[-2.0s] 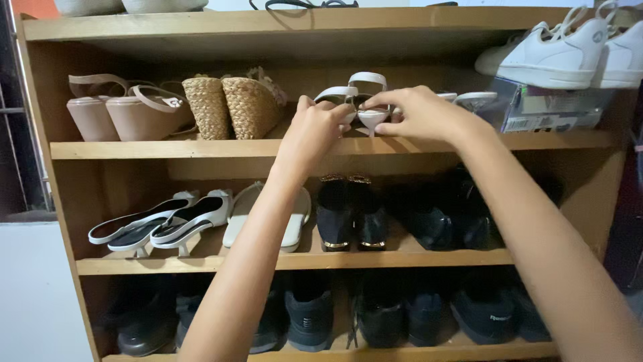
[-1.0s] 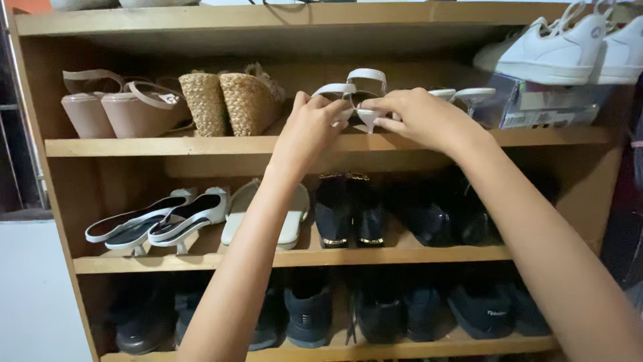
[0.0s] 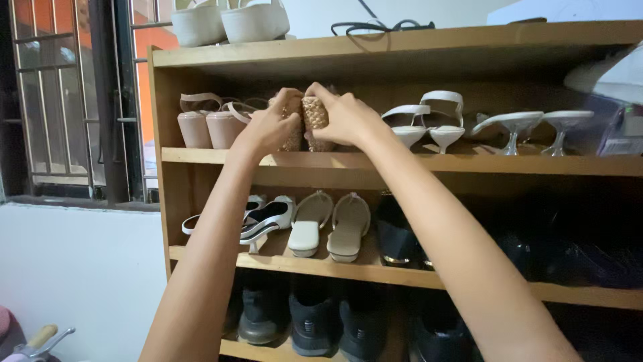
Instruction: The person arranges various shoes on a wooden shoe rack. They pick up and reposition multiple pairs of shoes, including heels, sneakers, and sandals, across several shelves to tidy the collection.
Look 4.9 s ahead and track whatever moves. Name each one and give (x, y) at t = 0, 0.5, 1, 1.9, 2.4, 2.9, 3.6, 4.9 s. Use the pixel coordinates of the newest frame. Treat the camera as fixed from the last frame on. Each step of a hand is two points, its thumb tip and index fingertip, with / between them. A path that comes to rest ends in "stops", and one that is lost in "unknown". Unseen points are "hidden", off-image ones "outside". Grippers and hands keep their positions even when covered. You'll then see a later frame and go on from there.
woven wedge sandal: (289, 121) (301, 121) (305, 125) (277, 132) stops
woven wedge sandal: (318, 121) (337, 121) (341, 125) (330, 129) stops
nude pink wedge sandal: (195, 125) (195, 125) (195, 125) (195, 125) (178, 125) (188, 124) (194, 127) (200, 141)
nude pink wedge sandal: (226, 129) (226, 129) (226, 129) (226, 129) (203, 134) (209, 132) (220, 136) (240, 145)
left hand: (300, 115)/(297, 88) (313, 127)/(307, 96) (320, 130)/(314, 97) (195, 143)/(181, 113) (197, 144)/(185, 112) (203, 140)/(192, 113) (208, 145)/(203, 118) (243, 157)/(207, 123)
right hand: (309, 137)/(311, 98) (332, 135)/(334, 97) (337, 136)/(337, 100) (251, 147)/(248, 113) (197, 150)/(199, 117) (198, 139)/(203, 116) (212, 137)/(210, 117) (285, 183)/(294, 178)

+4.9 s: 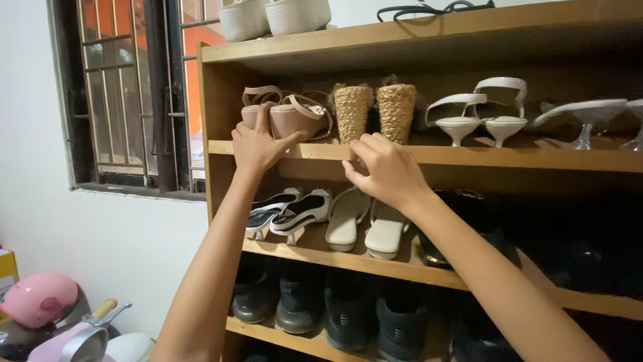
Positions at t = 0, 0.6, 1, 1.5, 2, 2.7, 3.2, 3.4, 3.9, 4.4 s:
left hand: (303, 137)/(270, 102) (352, 230)/(367, 201) (361, 312)/(376, 271) outside/(389, 336) outside outside outside outside outside outside
right hand: (347, 164)/(357, 159) (372, 216)/(365, 190) outside/(384, 337) outside outside outside outside outside outside outside

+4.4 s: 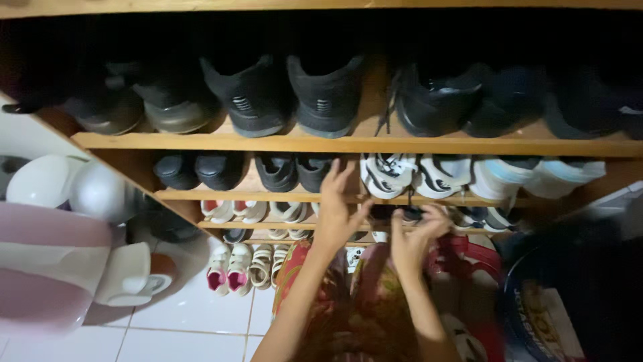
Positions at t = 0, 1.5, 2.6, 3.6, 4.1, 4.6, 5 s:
left hand: (367, 199)/(344, 169) (300, 228)/(279, 209) (321, 223)/(316, 204) (330, 225)/(320, 210) (329, 226)/(318, 210) (327, 231)/(312, 207) (386, 240)/(383, 212)
right hand: (397, 211)/(426, 207) (387, 234)/(391, 224) (372, 225)/(379, 211) (364, 223)/(375, 212) (377, 223)/(393, 213) (383, 233)/(399, 210) (409, 228)/(415, 214)

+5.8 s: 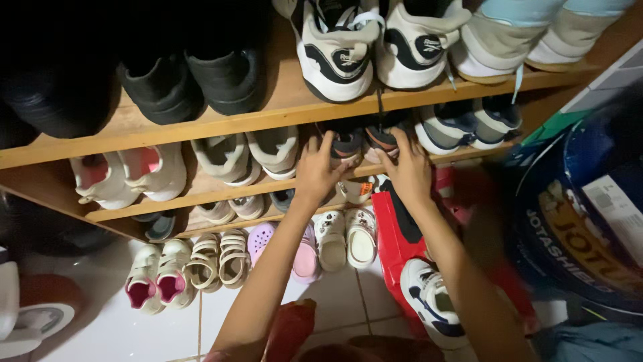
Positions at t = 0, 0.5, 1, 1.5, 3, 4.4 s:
left hand: (346, 165)/(332, 130) (348, 179)/(331, 153) (278, 190)/(246, 180) (249, 183)/(214, 161) (104, 165)/(79, 158) (112, 197)/(68, 169)
right hand: (379, 152)/(393, 129) (426, 172)/(437, 147) (361, 181)/(366, 174) (273, 179)/(284, 178) (292, 189)/(298, 185) (239, 200)/(241, 189)

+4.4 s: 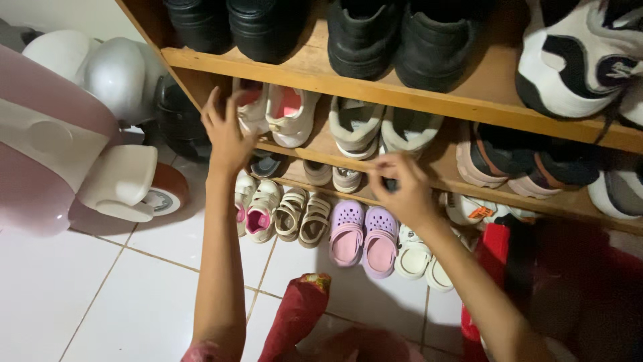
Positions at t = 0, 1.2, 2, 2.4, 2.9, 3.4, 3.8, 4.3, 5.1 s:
left hand: (257, 129)/(240, 93) (314, 127)/(249, 93) (336, 214)/(340, 184) (344, 185)/(344, 167) (358, 180)/(352, 165) (356, 191)/(350, 169) (456, 233)/(466, 200) (473, 224)/(475, 190) (367, 207)/(345, 177)
right hand: (370, 172)/(377, 163) (391, 220)/(390, 208) (404, 234)/(406, 207) (400, 218)/(394, 187) (392, 198)/(394, 184) (407, 216)/(419, 189) (490, 227)/(506, 208) (503, 213)/(514, 202) (424, 222)/(442, 191)

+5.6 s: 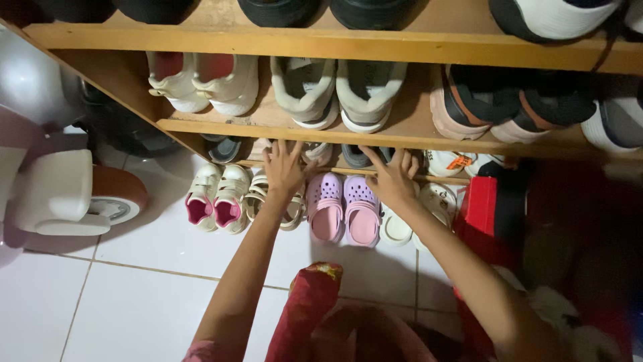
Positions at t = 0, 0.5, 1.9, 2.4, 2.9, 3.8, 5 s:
lilac and pink clog: (325, 207) (325, 207) (325, 207) (325, 204) (326, 200) (304, 193) (392, 205)
lilac and pink clog: (362, 210) (362, 210) (362, 210) (362, 210) (362, 206) (340, 219) (430, 216)
white clog with charms: (396, 219) (396, 219) (396, 219) (399, 211) (399, 208) hidden (325, 199)
white clog with charms: (435, 209) (435, 209) (435, 209) (435, 215) (435, 212) (375, 199) (357, 203)
left hand: (319, 163)/(299, 134) (310, 164)/(305, 138) (366, 243)/(375, 216) (334, 232)/(319, 213) (353, 207)/(333, 203) (320, 224)/(306, 218) (411, 225)/(394, 209)
right hand: (370, 178)/(365, 148) (366, 180)/(365, 149) (394, 232)/(395, 206) (397, 239)/(408, 238) (407, 227)/(429, 216) (356, 214)/(356, 213) (404, 250)/(420, 230)

